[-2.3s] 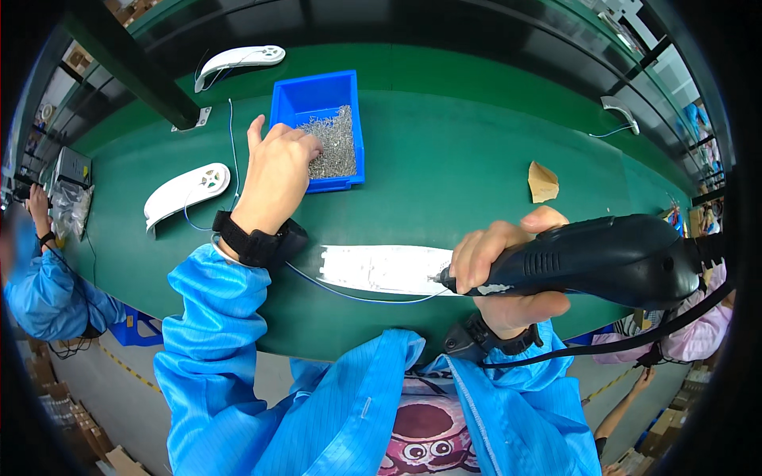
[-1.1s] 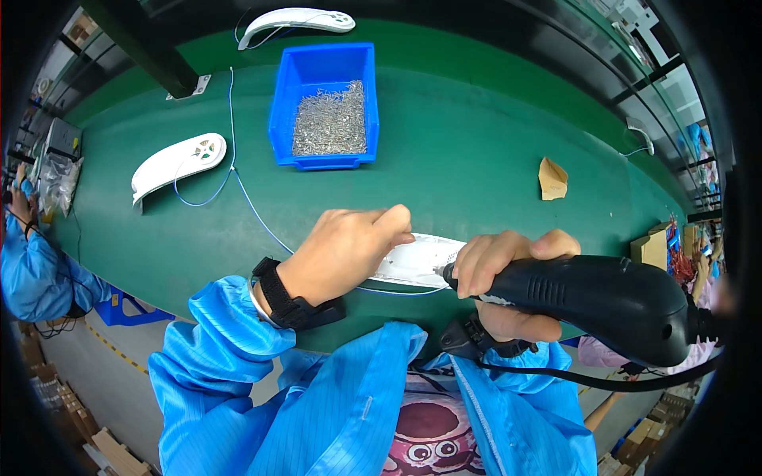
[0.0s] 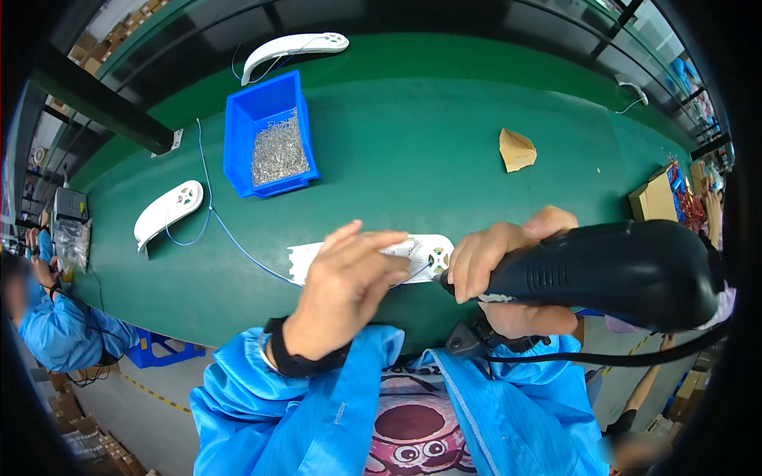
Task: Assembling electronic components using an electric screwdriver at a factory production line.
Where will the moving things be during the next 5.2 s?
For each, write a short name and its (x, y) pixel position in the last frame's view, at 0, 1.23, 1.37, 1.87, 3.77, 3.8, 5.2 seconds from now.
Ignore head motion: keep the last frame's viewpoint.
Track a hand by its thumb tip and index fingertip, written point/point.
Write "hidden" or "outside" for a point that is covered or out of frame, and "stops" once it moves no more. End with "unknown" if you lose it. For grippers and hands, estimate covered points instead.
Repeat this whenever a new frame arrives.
black electric screwdriver: (589, 275) (608, 245) (650, 244) (611, 196) (606, 239) (611, 239) (548, 146)
white plastic housing with blue wire: (387, 258) (369, 257) (341, 214) (236, 65) (404, 19) stops
white plastic housing with blue wire: (168, 209) (168, 209) (168, 209) hidden (172, 238) (171, 247) (342, 237)
left hand: (398, 276)/(401, 270) (341, 235)/(337, 233) (284, 200)/(284, 194) (220, 46)/(220, 46) (167, 238)/(160, 222) (165, 246)/(159, 234) (268, 161)/(266, 159)
right hand: (570, 346)/(528, 221) (600, 313)/(550, 187) (658, 312)/(625, 177) (601, 250)/(564, 157) (632, 298)/(571, 185) (635, 297)/(576, 184) (578, 197)/(486, 104)

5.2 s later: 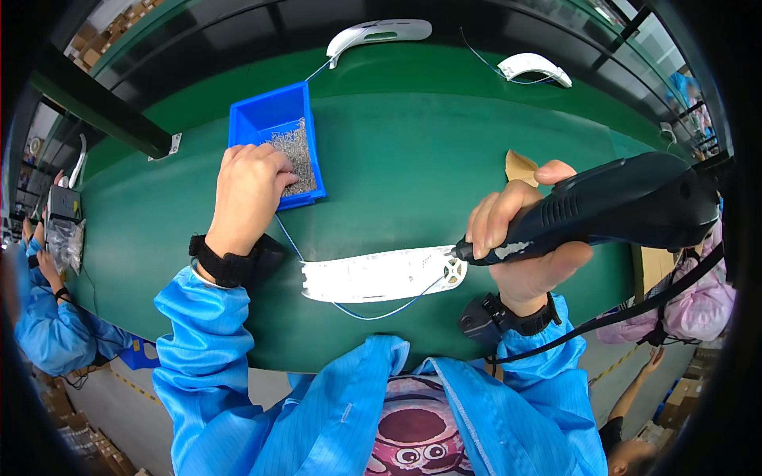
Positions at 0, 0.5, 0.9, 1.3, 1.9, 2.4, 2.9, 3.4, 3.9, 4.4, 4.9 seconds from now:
black electric screwdriver: (589, 211) (570, 207) (562, 202) (551, 195) (562, 237) (539, 250) (495, 210) (478, 199) (466, 199) (494, 207) (498, 213)
white plastic housing with blue wire: (383, 274) (383, 274) (391, 269) (388, 266) (379, 244) (379, 244) (351, 246) (354, 241) (351, 239) (361, 224) (361, 224)
left hand: (286, 174)/(283, 172) (358, 266)/(351, 260) (379, 273)/(369, 265) (376, 270)/(365, 264) (398, 285)/(393, 277) (392, 274)/(387, 269) (346, 237)/(341, 231) (352, 234)/(349, 229) (348, 233)/(345, 227) (376, 257)/(372, 244) (384, 271)/(382, 214)
right hand: (608, 260)/(536, 156) (581, 253)/(514, 162) (558, 253)/(504, 164) (535, 244)/(487, 163) (602, 299)/(539, 164) (550, 325)/(500, 198) (482, 260)/(434, 172) (475, 249)/(428, 168) (461, 247)/(418, 168) (519, 272)/(457, 161) (499, 275)/(447, 175)

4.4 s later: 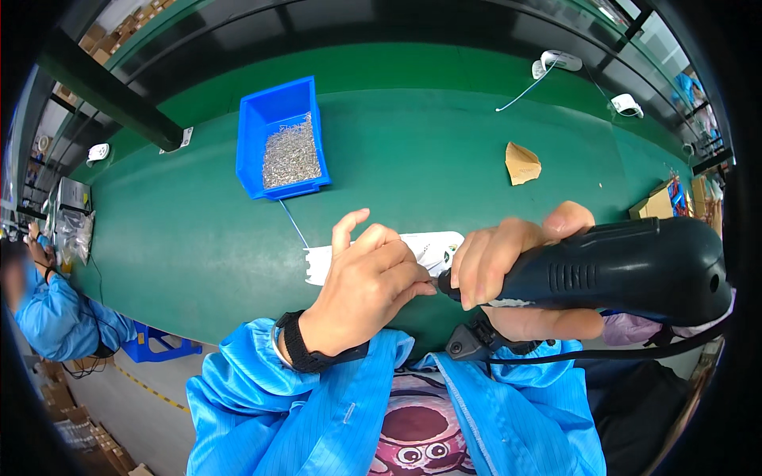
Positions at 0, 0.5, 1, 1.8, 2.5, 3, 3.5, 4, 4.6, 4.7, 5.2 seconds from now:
black electric screwdriver: (589, 271) (587, 274) (567, 235) (547, 219) (537, 201) (579, 173) (564, 172) (534, 151) (532, 145) (528, 144) (521, 151)
white plastic housing with blue wire: (407, 251) (407, 251) (392, 245) (387, 240) (372, 232) outside outside outside stops
left hand: (420, 290)/(419, 277) (427, 304)/(433, 242) (397, 280)/(401, 219) (401, 274)/(396, 218) (392, 256)/(390, 211) (379, 10)/outside (336, 36)/(330, 5) (286, 156)/(281, 147) (302, 142)/(297, 145) (301, 139)/(295, 142) (312, 134)/(298, 138)
right hand: (597, 342)/(558, 211) (575, 341)/(536, 220) (559, 282)/(509, 191) (557, 275)/(498, 190) (528, 254)/(497, 167) (585, 204)/(553, 138) (551, 201)/(532, 143) (525, 191)/(503, 137) (528, 177)/(497, 126) (523, 177)/(494, 126) (525, 172)/(492, 122)

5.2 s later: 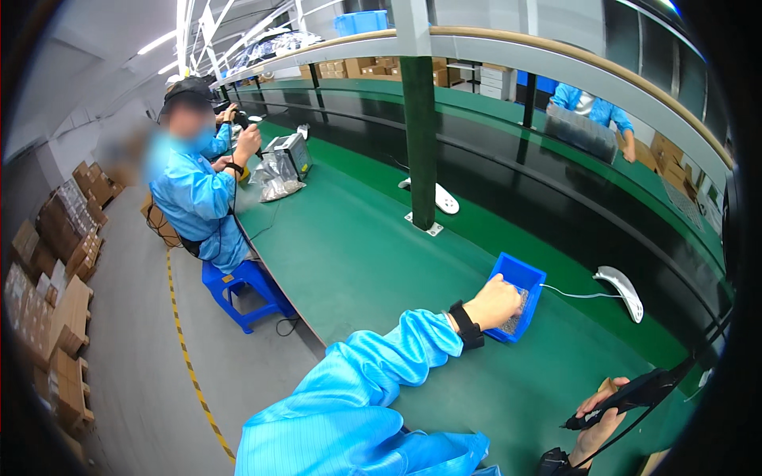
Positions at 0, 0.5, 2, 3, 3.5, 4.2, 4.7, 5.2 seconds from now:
black electric screwdriver: (621, 399) (612, 419) (619, 351) (581, 305) (556, 267) (565, 331) (556, 313) (556, 313)
left hand: (516, 313)/(506, 309) (516, 314)/(511, 305) (521, 410)/(523, 404) (507, 389)/(514, 386) (487, 330)/(494, 325) (451, 276)/(459, 261) (451, 273)/(456, 264) (427, 369)/(452, 375)
right hand: (617, 410)/(618, 376) (614, 409)/(616, 373) (611, 421)/(618, 362) (569, 390)/(582, 345) (553, 362)/(568, 333) (584, 352)/(587, 343) (569, 361)/(568, 359) (564, 334)/(562, 334)

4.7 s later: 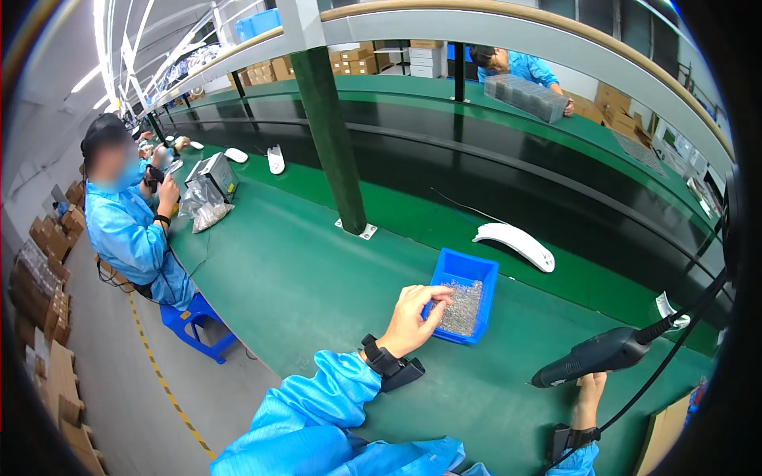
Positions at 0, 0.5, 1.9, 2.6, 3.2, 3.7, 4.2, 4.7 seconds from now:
black electric screwdriver: (593, 357) (593, 357) (593, 357) (593, 357) (571, 340) (574, 345) (592, 349) (598, 345)
left hand: (443, 304)/(449, 293) outside (420, 310)/(428, 299) (423, 312)/(429, 300) (432, 313)/(439, 307) (442, 327)/(444, 322) (437, 325)/(439, 322) (407, 257)/(411, 255)
right hand: (586, 365)/(584, 362) (584, 345)/(580, 344) (629, 383)/(651, 370) (632, 375)/(639, 372) (606, 358)/(616, 338) (559, 379)/(572, 334) (567, 388)/(593, 345) (561, 393)/(599, 345)

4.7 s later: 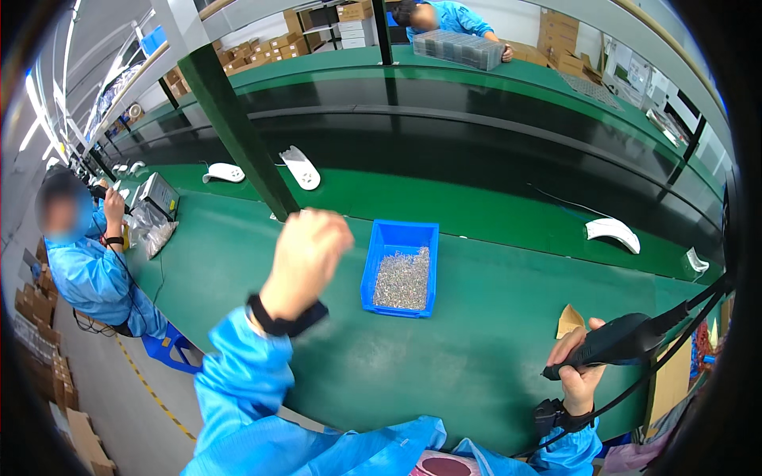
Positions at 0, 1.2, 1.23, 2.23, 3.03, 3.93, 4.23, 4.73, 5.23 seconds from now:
black electric screwdriver: (605, 344) (605, 330) (604, 325) (578, 335) (584, 336) (562, 361) (553, 361) (548, 372) (543, 377)
white plastic housing with blue wire: (300, 168) (398, 239) (412, 289) (443, 365) (444, 361) (430, 356) stops
left hand: (343, 245)/(345, 243) (358, 239)/(358, 238) (369, 279)/(371, 277) (440, 359)/(439, 353) (444, 361)/(445, 356) (380, 273)/(382, 262) (372, 274)/(371, 272) (371, 270)/(371, 268) (385, 294)/(385, 290)
right hand: (557, 376)/(594, 312) (560, 358)/(588, 316) (564, 353)/(588, 311) (550, 365)/(539, 305) (564, 372)/(541, 300) (541, 396)/(527, 322) (519, 391)/(504, 322) (501, 398)/(492, 333) (490, 401)/(487, 335)

